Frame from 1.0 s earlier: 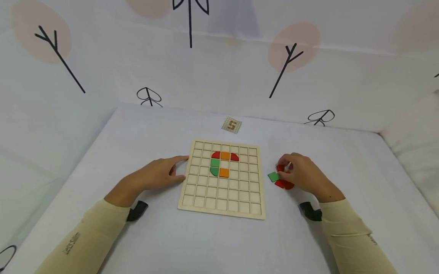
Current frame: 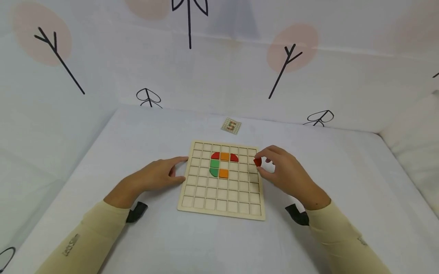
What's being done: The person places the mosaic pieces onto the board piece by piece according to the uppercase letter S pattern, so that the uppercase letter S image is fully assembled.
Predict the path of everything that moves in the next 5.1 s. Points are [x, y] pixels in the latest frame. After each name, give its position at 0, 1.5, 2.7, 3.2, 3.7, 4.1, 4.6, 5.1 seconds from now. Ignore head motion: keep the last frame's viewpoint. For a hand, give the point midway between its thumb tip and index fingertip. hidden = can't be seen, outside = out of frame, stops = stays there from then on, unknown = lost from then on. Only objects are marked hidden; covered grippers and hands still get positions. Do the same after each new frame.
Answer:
red quarter-circle mosaic piece: [258, 162] [234, 176] stops
right hand: [263, 165] [239, 179] [239, 177] [238, 178] [249, 166] [272, 158] [281, 169] [279, 179]

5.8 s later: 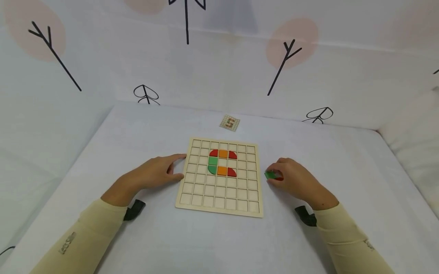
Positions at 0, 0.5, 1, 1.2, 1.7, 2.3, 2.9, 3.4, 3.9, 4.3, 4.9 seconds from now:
green square mosaic piece: [270, 175] [268, 175] [268, 171] [266, 169] [261, 169] [243, 160] [235, 176] [236, 181] [236, 182] [234, 183] [232, 182]
right hand: [275, 179] [274, 179] [273, 173] [271, 172] [265, 171] [247, 163] [238, 180] [239, 186] stops

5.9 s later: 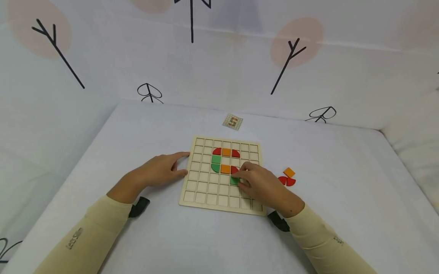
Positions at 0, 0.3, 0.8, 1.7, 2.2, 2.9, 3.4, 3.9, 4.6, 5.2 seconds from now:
right hand: [241, 183] [240, 184] [249, 175] [296, 169] [295, 173] [294, 175] [295, 175] [296, 175] [297, 172] [290, 169]

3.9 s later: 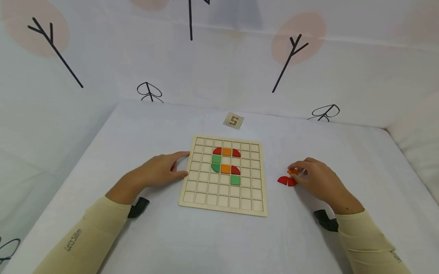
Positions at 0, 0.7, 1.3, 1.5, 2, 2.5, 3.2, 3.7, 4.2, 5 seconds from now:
orange square mosaic piece: [293, 171] [293, 170] [287, 167] [283, 167] [271, 167] [262, 150] [255, 156] [268, 158] [274, 166] [274, 167]
right hand: [298, 175] [299, 172] [292, 169] [289, 169] [278, 168] [269, 152] [262, 155] [274, 158] [280, 169] [289, 182]

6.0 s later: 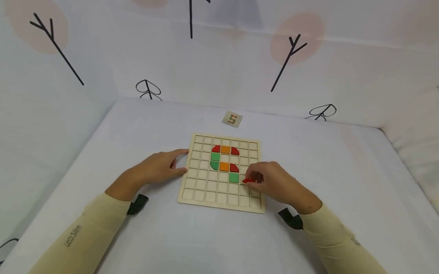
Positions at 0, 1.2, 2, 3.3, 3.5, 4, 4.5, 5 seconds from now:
red quarter-circle mosaic piece: [249, 180] [243, 176] [236, 187] stops
right hand: [252, 186] [245, 179] [241, 187] [242, 191] [243, 190] [273, 166] stops

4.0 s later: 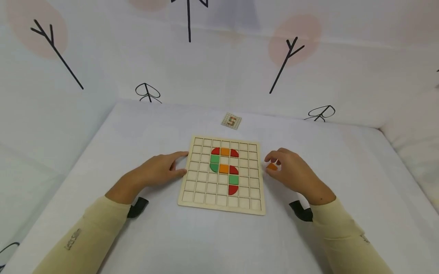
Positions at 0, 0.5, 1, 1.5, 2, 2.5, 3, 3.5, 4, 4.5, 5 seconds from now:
orange square mosaic piece: [272, 167] [272, 167] [271, 166] [254, 168] [238, 177] [224, 181] [224, 188] stops
right hand: [272, 168] [276, 169] [275, 168] [258, 171] [242, 181] [228, 185] [228, 192] stops

